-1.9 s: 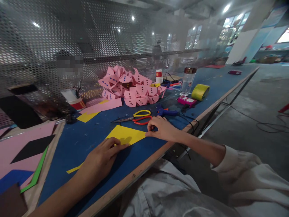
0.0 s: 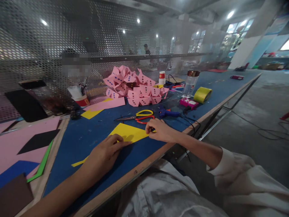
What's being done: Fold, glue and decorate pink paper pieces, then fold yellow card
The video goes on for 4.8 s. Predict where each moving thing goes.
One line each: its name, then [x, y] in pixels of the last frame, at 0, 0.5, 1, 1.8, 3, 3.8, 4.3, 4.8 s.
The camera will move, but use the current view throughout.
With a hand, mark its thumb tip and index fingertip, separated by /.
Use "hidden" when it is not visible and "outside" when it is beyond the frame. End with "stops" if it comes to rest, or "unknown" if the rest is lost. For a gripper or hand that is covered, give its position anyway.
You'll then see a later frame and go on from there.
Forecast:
yellow triangular card: [125, 133] [125, 133] [122, 133] [121, 137] stops
left hand: [122, 147]/[132, 143] [122, 147]/[133, 143] [121, 145]/[125, 145] [113, 150]/[109, 152] [107, 152]/[104, 154] [102, 154]/[102, 155] [101, 155]/[99, 156] [100, 154]/[94, 157]
right hand: [151, 134]/[148, 134] [148, 130]/[145, 132] [132, 140]/[132, 139] stops

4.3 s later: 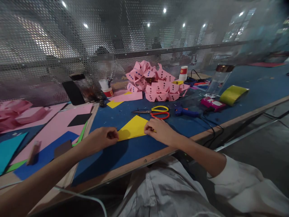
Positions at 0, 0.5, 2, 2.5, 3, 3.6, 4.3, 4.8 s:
yellow triangular card: [134, 128] [134, 129] [133, 129] [133, 129] [135, 128] [135, 128] [132, 127] [128, 127]
scissors with red and yellow handles: [151, 112] [151, 112] [151, 112] [151, 112] [151, 112] [152, 112] [145, 116] [140, 116]
left hand: [118, 139]/[117, 139] [118, 138]/[113, 139] [107, 141]/[110, 138] [123, 137]/[120, 138] [120, 138]/[120, 138] [122, 138]/[120, 139] [123, 139]/[123, 139] [122, 138]/[128, 137]
right hand: [146, 132]/[146, 132] [146, 132]/[146, 132] [146, 132]/[146, 132] [145, 130]/[146, 130] [158, 111]/[153, 109] [160, 116]/[155, 110] [134, 124]/[142, 134] [130, 123]/[138, 134]

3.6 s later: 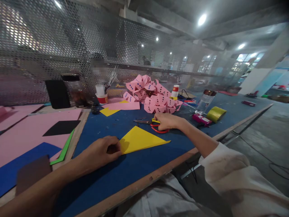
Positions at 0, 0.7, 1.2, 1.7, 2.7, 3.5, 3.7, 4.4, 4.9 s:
scissors with red and yellow handles: [152, 123] [154, 127] [148, 127] [144, 127] [156, 125] [174, 120] [175, 120] [167, 124] [179, 120]
left hand: [122, 152]/[118, 153] [123, 152]/[122, 153] [122, 151]/[129, 150] [119, 153]/[136, 150] [121, 152]/[137, 150] [123, 151]/[136, 149] stops
right hand: [161, 128]/[155, 121] [146, 135]/[150, 146] [139, 134]/[144, 146] [133, 133]/[141, 147] [148, 130]/[152, 144] [166, 124]/[170, 135] [167, 125]/[171, 135] [160, 128]/[162, 138] [172, 123]/[174, 135]

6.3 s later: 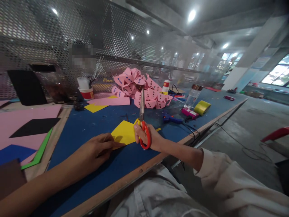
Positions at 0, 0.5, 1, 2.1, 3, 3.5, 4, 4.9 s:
yellow triangular card: [125, 133] [122, 136] [117, 139] [113, 140] [108, 144] [123, 131] [124, 130] [120, 131]
scissors with red and yellow handles: [141, 121] [140, 122] [125, 124] [125, 126] [116, 128] [107, 128] [112, 128] [107, 127]
left hand: [108, 149]/[124, 146] [108, 150]/[106, 151] [108, 150]/[105, 153] [107, 150]/[105, 152] [94, 154]/[94, 155] [95, 153]/[91, 157] [95, 154]/[91, 158] [89, 156]/[87, 159]
right hand: [132, 127]/[138, 141] [131, 128]/[137, 140] [116, 131]/[124, 146] [112, 132]/[119, 147] [104, 135]/[113, 152] [96, 137]/[108, 152] [99, 135]/[108, 154] [97, 134]/[104, 153]

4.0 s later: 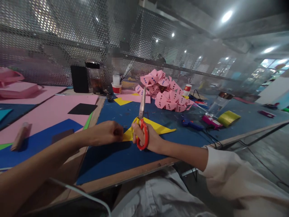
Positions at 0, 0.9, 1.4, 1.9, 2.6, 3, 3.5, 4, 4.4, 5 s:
yellow triangular card: [148, 124] [145, 124] [145, 124] [144, 125] [143, 126] [145, 124] [134, 131] [141, 129] [143, 128] [151, 126]
scissors with red and yellow handles: [140, 119] [137, 118] [133, 118] [129, 118] [122, 118] [136, 119] [145, 118] [154, 116] [153, 117] [170, 115]
left hand: [122, 139]/[118, 141] [118, 139]/[115, 141] [117, 140]/[115, 142] [113, 141]/[112, 141] unknown
right hand: [131, 123]/[134, 141] [130, 122]/[131, 139] [121, 125]/[127, 142] [118, 124]/[122, 141] [113, 123]/[117, 142] [127, 123]/[131, 140] [136, 122]/[138, 136] [145, 120]/[147, 133] [146, 120]/[147, 135] [163, 118]/[163, 129]

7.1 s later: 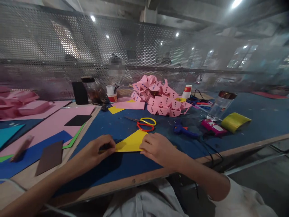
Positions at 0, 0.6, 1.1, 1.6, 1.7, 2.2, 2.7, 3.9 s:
left hand: [117, 148]/[114, 150] [122, 155]/[125, 155] [121, 156]/[124, 157] [117, 158]/[120, 155] [118, 157]/[119, 156] [118, 158]/[119, 158] [118, 157]/[119, 159] [127, 156]/[129, 160]
right hand: [142, 154]/[142, 150] [144, 155]/[147, 156] [154, 153]/[152, 153] [155, 154]/[154, 155] [155, 154]/[154, 155] [155, 154]/[154, 155] [155, 152]/[155, 155] [142, 159]/[142, 157]

